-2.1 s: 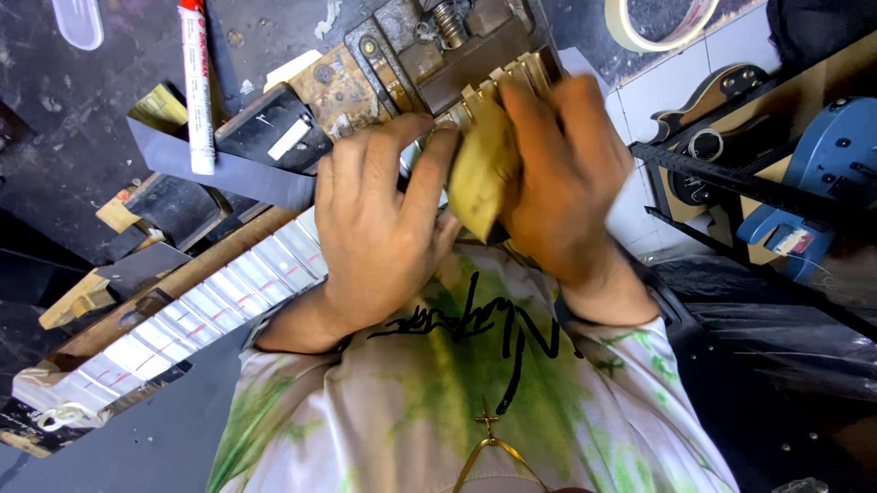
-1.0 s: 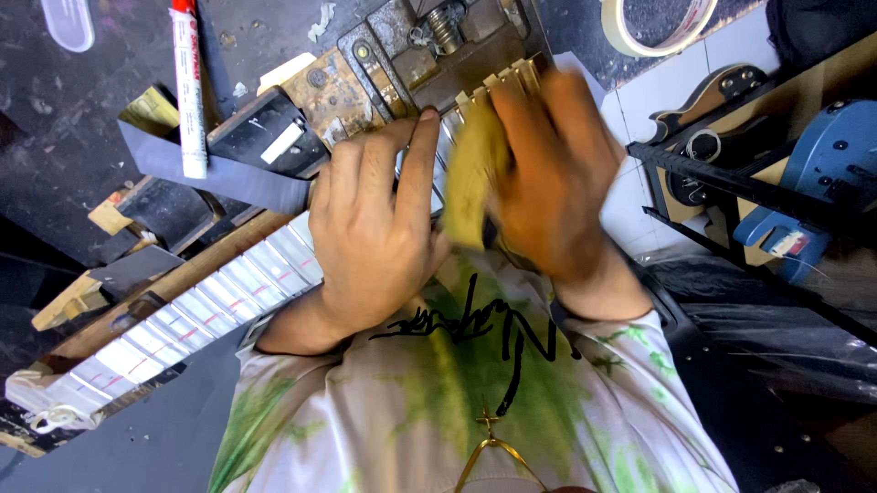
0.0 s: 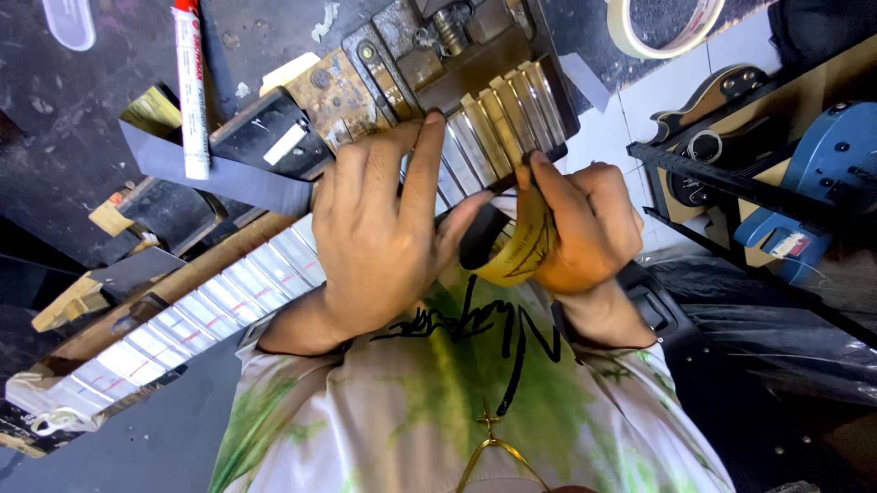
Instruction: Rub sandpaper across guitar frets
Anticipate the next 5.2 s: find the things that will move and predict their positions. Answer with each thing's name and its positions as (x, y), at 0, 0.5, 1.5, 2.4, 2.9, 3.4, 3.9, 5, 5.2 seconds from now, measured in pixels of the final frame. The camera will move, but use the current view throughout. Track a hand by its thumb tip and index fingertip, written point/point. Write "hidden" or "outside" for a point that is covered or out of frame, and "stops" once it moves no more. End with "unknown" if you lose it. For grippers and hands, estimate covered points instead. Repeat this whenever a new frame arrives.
yellow-backed sandpaper strip: (518, 240) (512, 237) (472, 167) (510, 231) (512, 230) (498, 224) (532, 245) (475, 157) (524, 231)
left hand: (490, 191)/(435, 117) (487, 191)/(433, 117) (453, 181)/(430, 124) (493, 191)/(435, 122) (492, 191)/(436, 121) (481, 187)/(435, 118) (491, 192)/(434, 118) (465, 183)/(437, 112) (488, 189)/(436, 116)
right hand: (520, 170)/(535, 155) (510, 165)/(528, 144) (499, 120)/(502, 93) (519, 170)/(533, 150) (522, 171)/(535, 154) (507, 154)/(522, 132) (519, 181)/(537, 169) (488, 95)/(494, 91) (513, 163)/(526, 143)

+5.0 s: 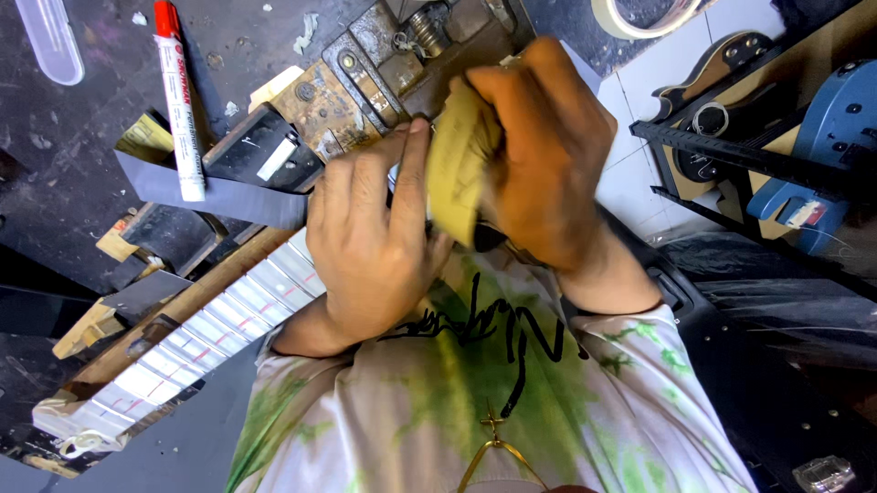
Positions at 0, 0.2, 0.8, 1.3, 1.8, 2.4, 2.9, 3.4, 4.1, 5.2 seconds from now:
yellow-backed sandpaper strip: (460, 162) (516, 232) (503, 229) (499, 233) (500, 228) (480, 191) (482, 183) (484, 194) (460, 170) (485, 216)
left hand: (452, 189)/(418, 121) (475, 193)/(417, 124) (482, 193)/(421, 126) (472, 197)/(417, 124) (476, 198)/(421, 126) (436, 194)/(419, 126) (442, 212)/(423, 126) (441, 217)/(421, 128) (456, 191)/(417, 132) (463, 198)/(417, 126)
right hand: (468, 99)/(475, 94) (499, 165)/(512, 142) (499, 181)/(512, 150) (486, 175)/(505, 146) (490, 174)/(505, 142) (479, 123)/(491, 118) (474, 119)/(494, 109) (483, 119)/(493, 118) (475, 125)/(485, 101) (475, 145)/(498, 128)

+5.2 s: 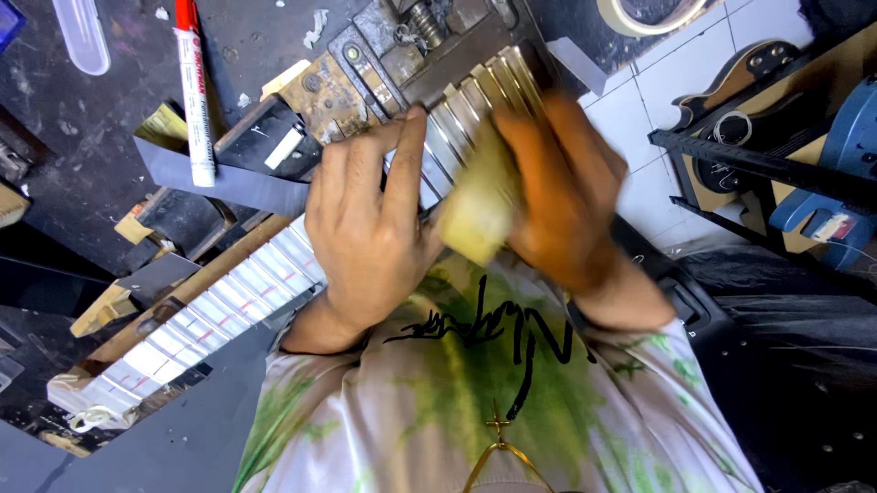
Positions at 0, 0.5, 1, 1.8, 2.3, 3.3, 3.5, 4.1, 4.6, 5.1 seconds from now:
yellow-backed sandpaper strip: (481, 201) (493, 218) (529, 229) (461, 159) (451, 140) (442, 153) (489, 209) (478, 178) (469, 179) (460, 179)
left hand: (458, 182)/(415, 109) (462, 178)/(415, 116) (480, 182)/(417, 121) (440, 167)/(413, 108) (459, 176)/(415, 110) (471, 176)/(415, 107) (476, 177)/(414, 115) (466, 172)/(414, 111) (424, 188)/(412, 113) (470, 178)/(416, 108)
right hand: (472, 130)/(494, 113) (477, 166)/(506, 135) (533, 174)/(543, 164) (502, 108)/(485, 85) (475, 95)/(477, 65) (499, 103)/(472, 91) (525, 174)/(514, 143) (490, 138)/(492, 96) (497, 127)/(488, 94) (503, 129)/(486, 107)

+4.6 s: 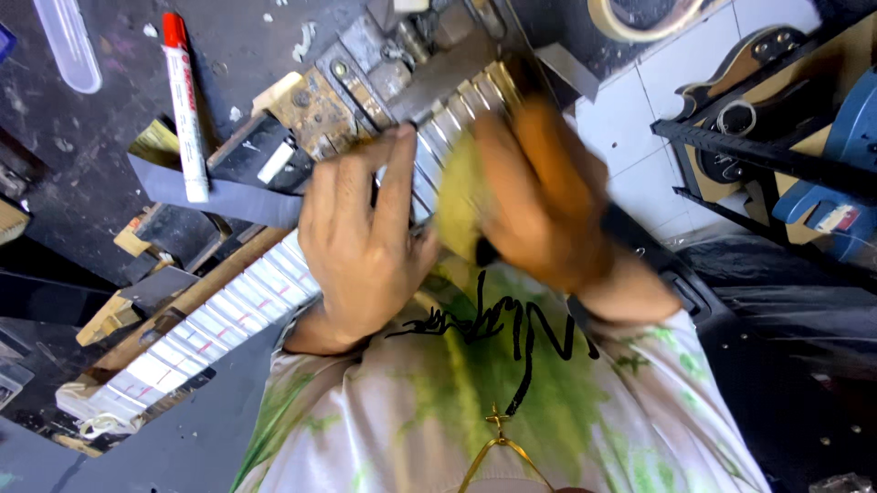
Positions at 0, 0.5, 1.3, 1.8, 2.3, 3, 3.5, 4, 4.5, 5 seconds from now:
yellow-backed sandpaper strip: (460, 196) (451, 196) (512, 240) (522, 243) (508, 230) (491, 222) (471, 202) (459, 185) stops
left hand: (416, 203)/(402, 131) (460, 196)/(405, 126) (472, 197)/(409, 135) (471, 198)/(409, 134) (469, 201)/(409, 131) (463, 198)/(409, 129) (425, 210)/(409, 128) (420, 203)/(408, 129) (416, 208)/(407, 127) (428, 203)/(411, 128)
right hand: (487, 143)/(476, 111) (493, 146)/(475, 124) (490, 205)/(522, 176) (515, 196)/(520, 169) (506, 173)/(518, 157) (477, 171)/(493, 146) (490, 147)/(488, 132) (470, 117)/(474, 114) (480, 132)/(476, 115) (491, 140)/(482, 118)

